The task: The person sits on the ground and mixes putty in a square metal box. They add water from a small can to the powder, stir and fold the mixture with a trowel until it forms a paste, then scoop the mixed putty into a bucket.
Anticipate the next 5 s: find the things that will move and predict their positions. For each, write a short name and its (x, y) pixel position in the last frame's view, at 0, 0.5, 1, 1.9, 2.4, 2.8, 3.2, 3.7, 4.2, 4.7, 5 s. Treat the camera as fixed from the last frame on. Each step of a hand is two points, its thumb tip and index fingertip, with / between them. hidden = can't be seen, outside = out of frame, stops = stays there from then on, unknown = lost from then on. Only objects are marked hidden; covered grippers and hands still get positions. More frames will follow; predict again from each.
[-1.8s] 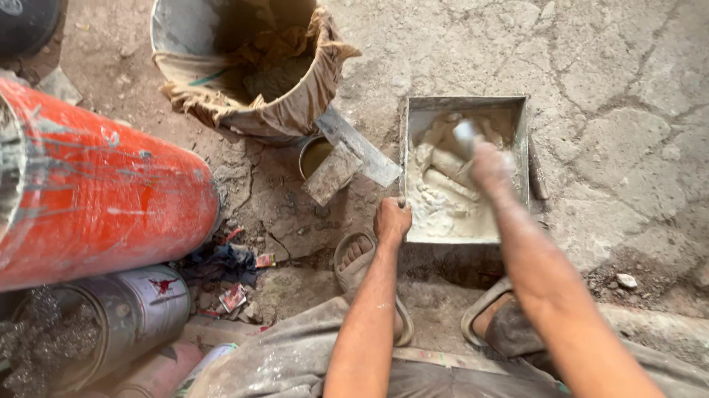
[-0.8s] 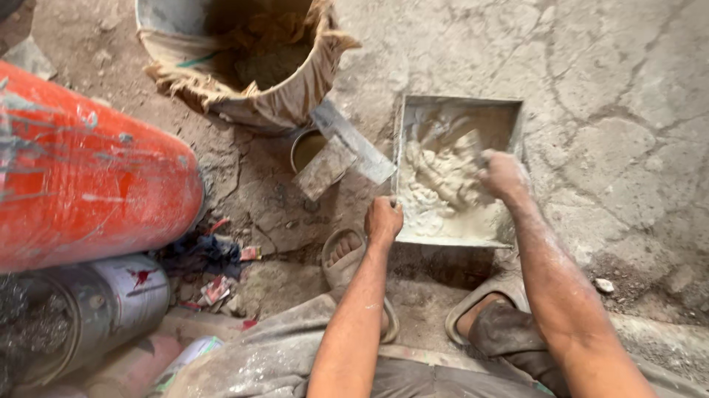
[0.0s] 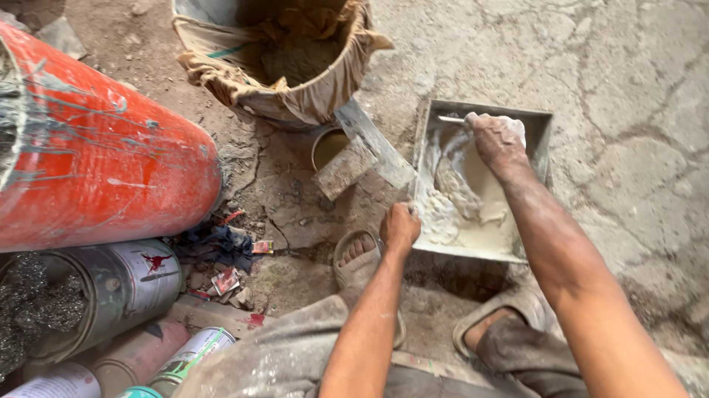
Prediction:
flat rectangular metal scraper: (458, 119) (446, 174) (445, 178) (485, 180) (437, 229) (454, 182) (451, 170) (464, 189) (456, 162) (444, 207) (464, 199)
left hand: (418, 214)/(414, 209) (418, 212)/(418, 209) (417, 207)/(413, 199) (422, 203)/(417, 196) (418, 206)/(413, 197) (419, 204)/(414, 195) (415, 208)/(411, 201) (416, 204)/(411, 197) (416, 205)/(411, 198) (413, 201)/(412, 191) (401, 184)/(401, 192)
right hand: (475, 120)/(472, 122) (453, 163)/(448, 169) (441, 212)/(418, 216) (489, 198)/(481, 184) (447, 196)/(442, 189) (476, 157)/(469, 159) (457, 173)/(455, 166) (470, 199)/(463, 201) (458, 188)/(452, 177) (453, 231)/(449, 231) (486, 210)/(476, 211)

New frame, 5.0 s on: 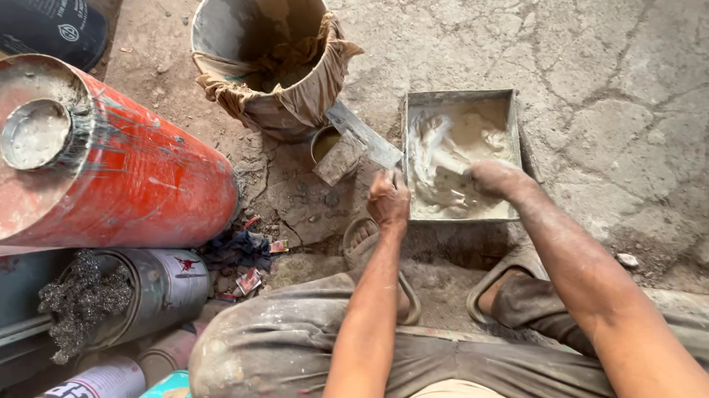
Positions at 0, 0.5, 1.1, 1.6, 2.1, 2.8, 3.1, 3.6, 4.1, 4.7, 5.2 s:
flat rectangular metal scraper: (454, 177) (497, 166) (509, 119) (474, 135) (475, 139) (580, 120) (568, 139) (454, 136) (469, 137) (500, 149) (502, 175)
T-shaped putty trowel: (352, 146) (357, 139) (465, 165) (470, 151) (469, 153) (462, 172) (461, 164) (450, 164) (444, 156) (454, 162) (453, 151)
left hand: (395, 173)/(397, 181) (343, 163)/(325, 139) (438, 183)/(444, 166) (456, 185)/(458, 183) (461, 184)/(460, 174) (462, 191)/(433, 193) (461, 195)/(449, 207) (452, 193)/(456, 204) (447, 194)/(450, 205) (451, 195)/(456, 203) (452, 183)/(455, 189)
right hand: (475, 182)/(467, 186) (499, 161)/(492, 154) (503, 150)/(505, 147) (471, 162)/(478, 158) (479, 168)/(480, 143) (605, 143)/(604, 130) (578, 154)/(584, 141) (471, 160)/(470, 150) (478, 156)/(480, 146) (506, 145)/(503, 148) (510, 169)/(504, 174)

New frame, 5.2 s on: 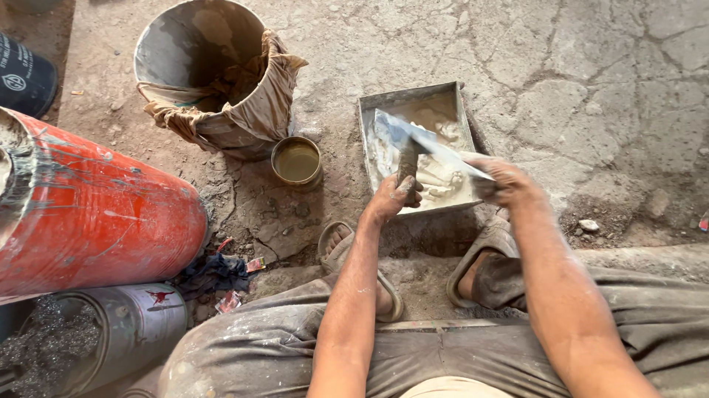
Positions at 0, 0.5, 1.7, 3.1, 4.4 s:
flat rectangular metal scraper: (456, 161) (477, 113) (437, 118) (434, 121) (440, 122)
T-shaped putty trowel: (408, 146) (405, 143) (414, 168) (404, 154) (370, 123)
left hand: (413, 177)/(418, 182) (391, 181)/(374, 149) (387, 196)/(389, 185) (384, 189)/(385, 167) (389, 161)/(365, 142)
right hand: (463, 155)/(459, 161) (499, 109)/(486, 110) (451, 124)/(444, 120) (464, 124)/(454, 125) (454, 125)/(455, 115)

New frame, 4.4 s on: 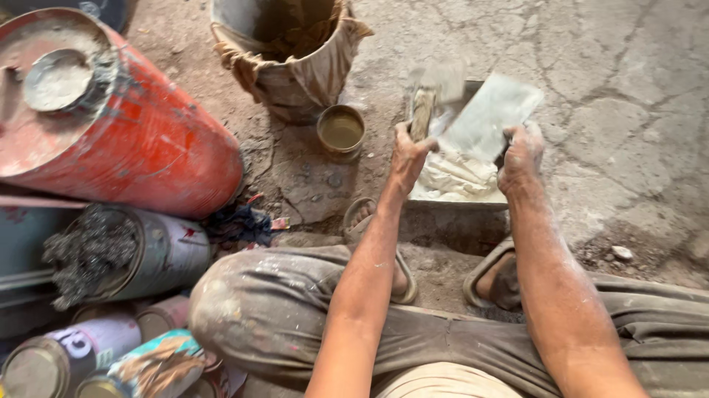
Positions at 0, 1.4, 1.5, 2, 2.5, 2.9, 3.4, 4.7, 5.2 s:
flat rectangular metal scraper: (493, 116) (23, 97) (5, 97) outside outside (67, 288) (57, 328) (27, 339) (27, 339)
T-shaped putty trowel: (428, 99) outside outside outside outside outside hidden hidden hidden
small round water can: (341, 132) (341, 132) (341, 132) (341, 132) (341, 132) (341, 132) (341, 132) (321, 112) (248, 75)
left hand: (434, 145)/(412, 124) (43, 161)/outside (42, 161)/outside (11, 198)/outside outside (20, 326)/(26, 315) (9, 357)/(6, 373) (313, 122)/(297, 121) (232, 78)/(237, 71)
right hand: (507, 122)/(510, 112) (65, 105)/(71, 100) (46, 106)/(52, 101) (27, 157)/(43, 145) (20, 237)/(31, 236) (188, 205)/(186, 201) (254, 162)/(249, 160) outside (519, 159)/(524, 143)

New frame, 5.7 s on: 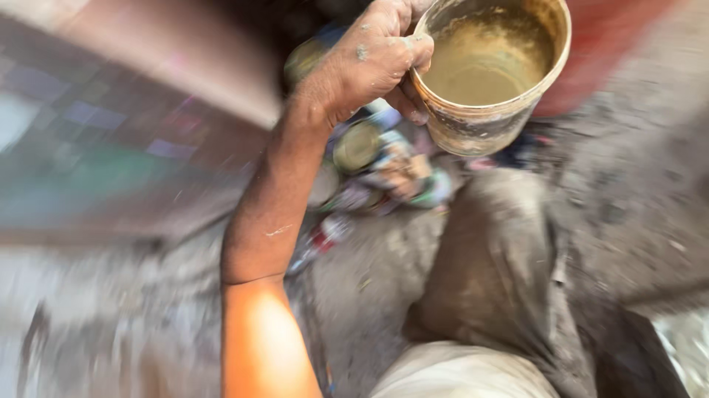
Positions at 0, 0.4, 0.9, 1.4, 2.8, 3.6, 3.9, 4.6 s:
square metal mixing tray: (685, 345) (685, 345) (685, 345) (685, 345) (670, 200) (632, 163) (660, 148) (694, 116)
small round water can: (487, 69) (287, 136) (293, 77) (279, 82) stops
left hand: (425, 53)/(450, 38) (265, 148)/(264, 104) (277, 81)/(272, 60) (464, 138)/(477, 131) (590, 148)/(592, 143) (562, 128)/(562, 126) (574, 131)/(573, 132) outside
right hand: (623, 229)/(652, 136) (312, 148)/(298, 116) (314, 81)/(296, 44) (585, 17)/(574, 8) outside (685, 204)/(689, 204) outside outside

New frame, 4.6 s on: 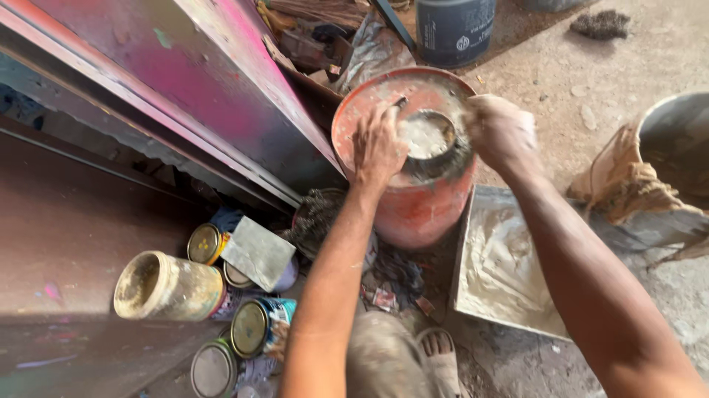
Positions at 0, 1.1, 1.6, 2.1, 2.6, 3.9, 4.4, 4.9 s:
round metal drum cap: (424, 135) (349, 128) (362, 126) (370, 117) (377, 125) (384, 142) (386, 144) (394, 148)
left hand: (397, 129)/(397, 110) (369, 136)/(371, 127) (401, 124)/(403, 106) (401, 114)/(362, 97) (409, 130)/(369, 115) (404, 141)/(379, 127) (407, 141)/(376, 118) (416, 150)/(381, 113)
right hand: (466, 115)/(469, 111) (434, 144)/(428, 142) (434, 138)/(426, 138) (420, 151)/(419, 158) (425, 151)/(428, 158) (486, 203)/(485, 204) (488, 212)/(489, 211) (485, 215)/(486, 213)

